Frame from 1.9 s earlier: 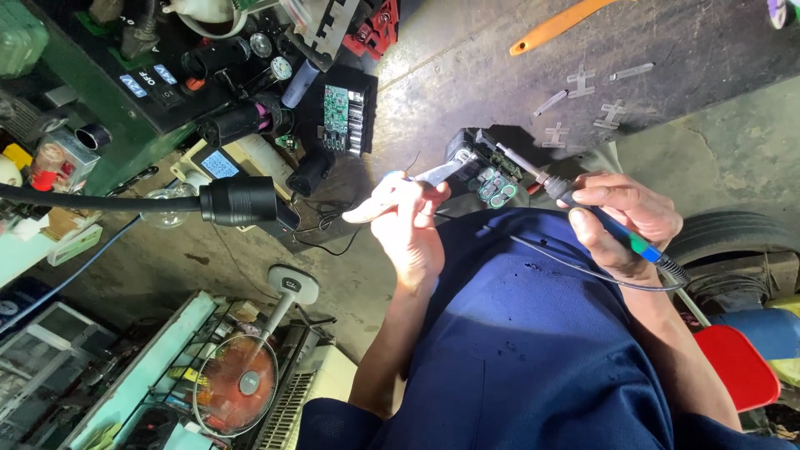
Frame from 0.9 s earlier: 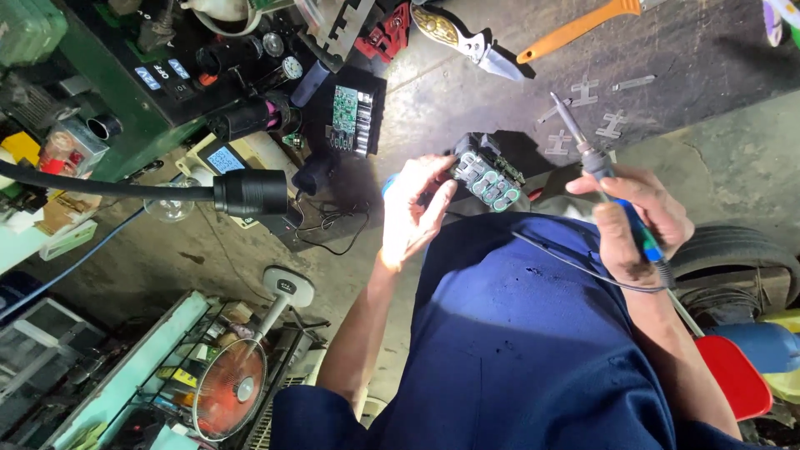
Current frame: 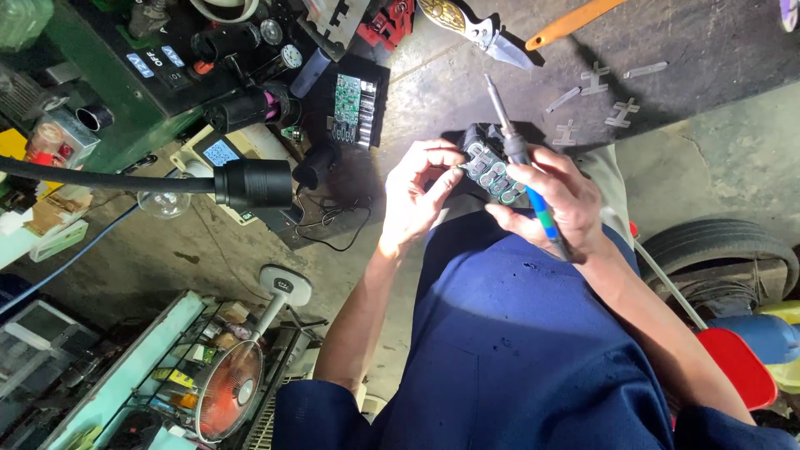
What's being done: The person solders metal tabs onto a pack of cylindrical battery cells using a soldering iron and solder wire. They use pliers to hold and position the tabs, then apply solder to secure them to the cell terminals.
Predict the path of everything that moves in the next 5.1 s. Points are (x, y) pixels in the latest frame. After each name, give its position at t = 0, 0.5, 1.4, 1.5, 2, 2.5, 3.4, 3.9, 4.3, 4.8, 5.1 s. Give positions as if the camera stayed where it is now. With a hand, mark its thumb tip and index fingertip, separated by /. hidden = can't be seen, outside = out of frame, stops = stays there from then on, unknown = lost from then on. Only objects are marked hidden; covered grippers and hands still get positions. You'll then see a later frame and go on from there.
blue-handled soldering iron: (526, 171) (515, 151) (593, 180) (590, 183) (530, 168) (520, 155) (503, 155) (513, 156) (501, 149) (499, 146) (535, 146)
pack of green cylindrical cells: (496, 167) (483, 163) (499, 168) (499, 168) (496, 169) (489, 162) (481, 164) (485, 164) (482, 161) (482, 161) (492, 167)
left hand: (460, 170)/(459, 157) (452, 171)/(451, 161) (470, 182)/(465, 151) (470, 181)/(462, 149) (465, 169)/(468, 149) (458, 177)/(465, 165) (453, 181)/(454, 173) (451, 191)/(454, 177) (455, 180)/(458, 166) (454, 172)/(462, 161) (459, 165)/(465, 156)
right hand: (502, 205)/(517, 169) (491, 176)/(502, 145) (550, 203)/(582, 180) (546, 205)/(580, 180) (496, 196)/(521, 167) (493, 185)/(512, 153) (485, 187)/(491, 158) (493, 182)/(496, 158) (482, 181)/(489, 152) (478, 172)/(485, 145) (505, 173)/(523, 144)

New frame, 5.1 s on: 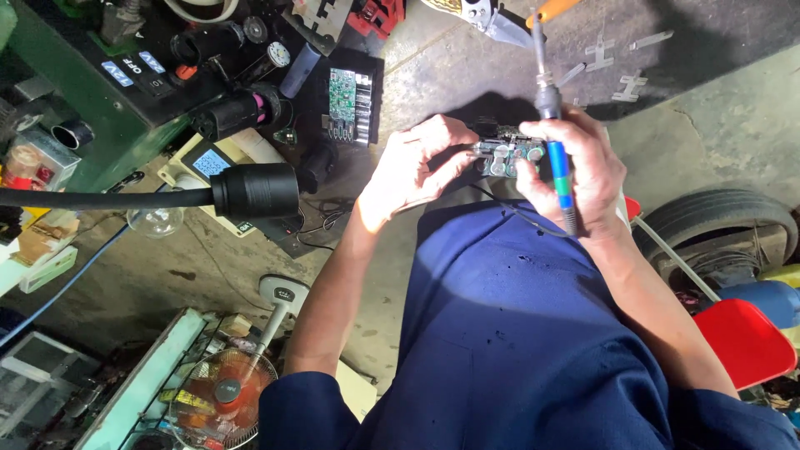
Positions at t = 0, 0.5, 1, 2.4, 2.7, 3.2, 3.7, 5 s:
blue-handled soldering iron: (552, 125) (581, 137) (585, 139) (740, 159) (771, 160) (780, 150) (771, 151) (663, 184)
H-shaped metal tab: (490, 149) (487, 140) (481, 130) stops
left hand: (473, 153)/(478, 142) (478, 146)/(479, 144) (478, 136)/(475, 135) (555, 221)/(540, 226) (607, 116)/(618, 98) (591, 61)/(603, 26) (624, 81)/(667, 59) (431, 187)/(398, 169)
right hand: (521, 158)/(540, 124) (547, 169)/(572, 134) (551, 171)/(575, 136) (719, 180)/(725, 157) (736, 173)/(752, 161) (736, 168)/(758, 152) (720, 171)/(748, 155) (673, 199)/(672, 168)

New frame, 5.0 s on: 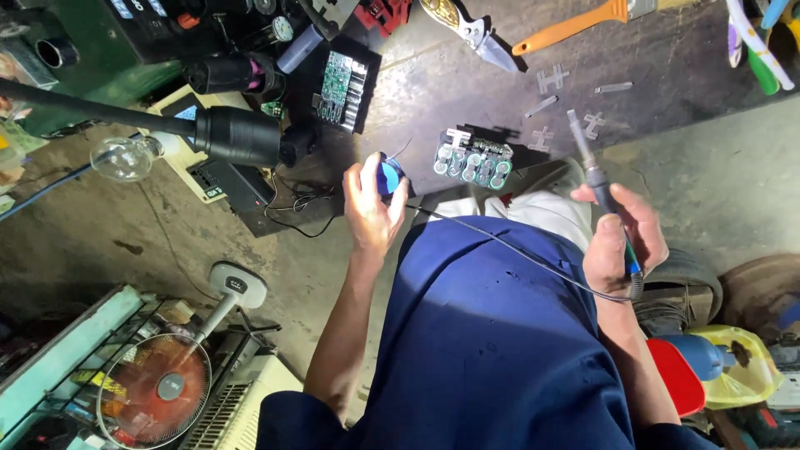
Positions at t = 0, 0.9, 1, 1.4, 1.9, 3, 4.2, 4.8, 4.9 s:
blue-handled soldering iron: (605, 204) (567, 209) (558, 209) (565, 212) (645, 192) (702, 170) (636, 179) (572, 246) (552, 261)
blue spool of solder wire: (388, 177) (481, 244) (494, 246) (495, 246) (381, 170) (386, 160) stops
H-shaped metal tab: (551, 79) (551, 79) (551, 79) (551, 79) (551, 79) (556, 69) (423, 196) (415, 187) (413, 189)
left hand: (406, 180)/(379, 157) (503, 244)/(498, 231) (518, 243)/(512, 233) (519, 240)/(516, 238) (398, 154)/(401, 158) (554, 76)/(560, 56) (419, 202)/(405, 182) (403, 194)/(401, 185) (399, 200)/(403, 192)
right hand: (611, 217)/(614, 192) (538, 226)/(558, 210) (529, 231)/(553, 213) (537, 229)/(565, 215) (632, 206)/(645, 198) (690, 186)/(698, 176) (634, 207)/(636, 202) (575, 278)/(577, 264) (555, 284)/(555, 274)

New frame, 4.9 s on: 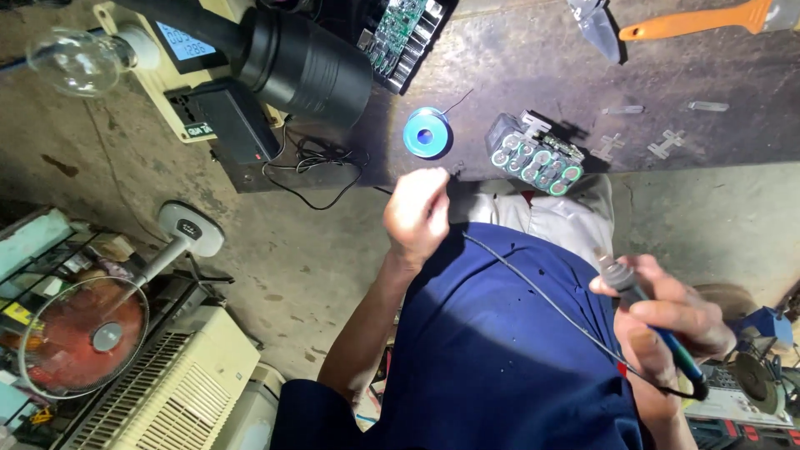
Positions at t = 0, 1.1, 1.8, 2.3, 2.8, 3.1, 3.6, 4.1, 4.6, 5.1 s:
blue-handled soldering iron: (635, 300) (538, 235) (536, 251) (520, 236) (514, 227) stops
blue spool of solder wire: (426, 134) (426, 134) (429, 136) (429, 210) (437, 198) (438, 196) stops
left hand: (440, 186)/(447, 177) (455, 196)/(454, 194) (442, 155)/(425, 137) (441, 203)/(436, 210) (444, 193)/(437, 200) (447, 191)/(438, 198) stops
right hand: (636, 328)/(635, 315) (543, 251)/(544, 235) (530, 263)/(546, 248) (511, 241)/(523, 233) (505, 229)/(514, 223) (504, 231)/(513, 223) (506, 228)/(515, 222) stops

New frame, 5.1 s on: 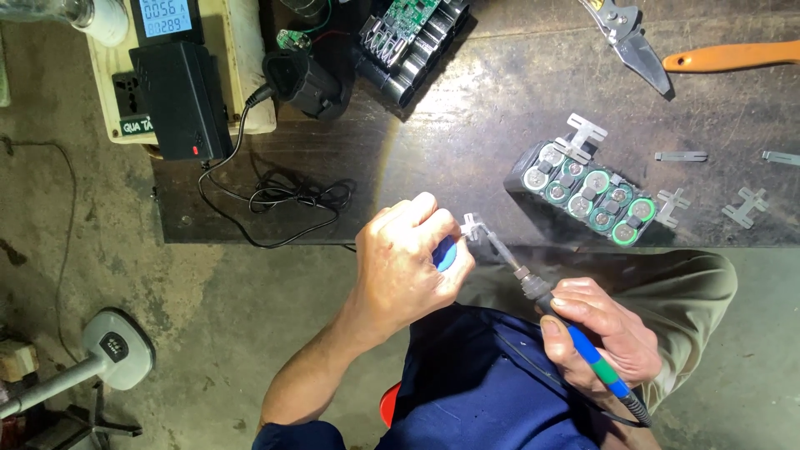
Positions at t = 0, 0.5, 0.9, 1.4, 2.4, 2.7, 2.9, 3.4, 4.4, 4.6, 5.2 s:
blue-handled soldering iron: (558, 314) (561, 316) (560, 315) (576, 337) (758, 326) (791, 284) outside outside outside outside outside
blue spool of solder wire: (444, 252) (450, 255) (454, 251) (414, 200) stops
H-shaped metal tab: (470, 226) (470, 226) (470, 226) (470, 226) (538, 251) (572, 254) (599, 255) (572, 221) (572, 224) (576, 223) (579, 220)
left hand: (460, 236)/(448, 241) (464, 235)/(452, 240) (468, 232)/(455, 237) (461, 199)/(426, 164) (536, 257)/(533, 246) (585, 229)/(569, 219) (623, 211)/(604, 207) (594, 205)/(569, 204) (594, 210)/(569, 208) (599, 205)/(573, 203) (601, 204)/(574, 200)
right hand: (543, 319)/(559, 302) (551, 317)/(563, 302) (549, 318)/(561, 302) (565, 342)/(585, 323) (772, 347)/(789, 339) outside outside outside outside outside outside

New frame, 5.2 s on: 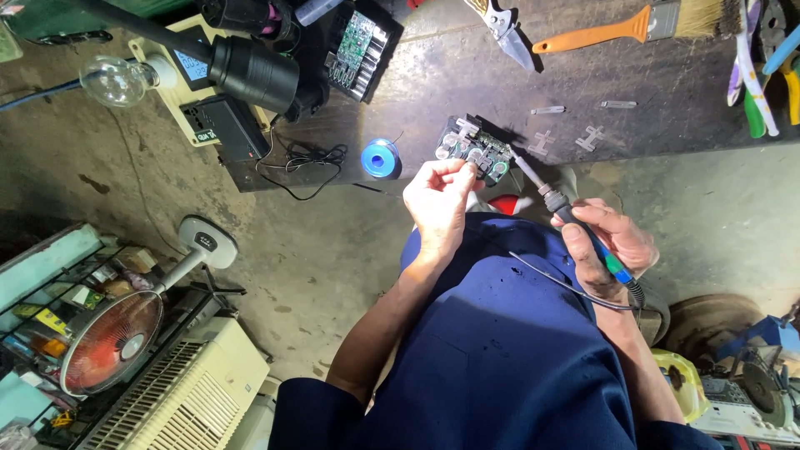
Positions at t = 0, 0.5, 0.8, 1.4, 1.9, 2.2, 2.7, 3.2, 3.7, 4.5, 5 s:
blue-handled soldering iron: (571, 219) (565, 217) (561, 212) (560, 210) (554, 210) stops
blue spool of solder wire: (380, 159) (380, 159) (380, 159) (380, 159) (380, 159) (380, 159) (380, 159) (380, 159) (380, 159) (387, 160) (396, 136)
left hand: (474, 165)/(464, 160) (476, 161)/(467, 158) (475, 162)/(467, 158) (476, 161)/(467, 157) (475, 162)/(467, 157) (475, 161)/(466, 158) (475, 160)/(467, 158) (476, 161)/(464, 158) (472, 167)/(459, 162) (396, 150)/(388, 137) (374, 115)/(375, 116)
right hand: (563, 225)/(574, 213) (553, 218)/(565, 208) (548, 214)/(560, 204) (545, 208)/(557, 199) (542, 212)/(554, 203) (538, 211)/(549, 202) (536, 209)/(546, 200) stops

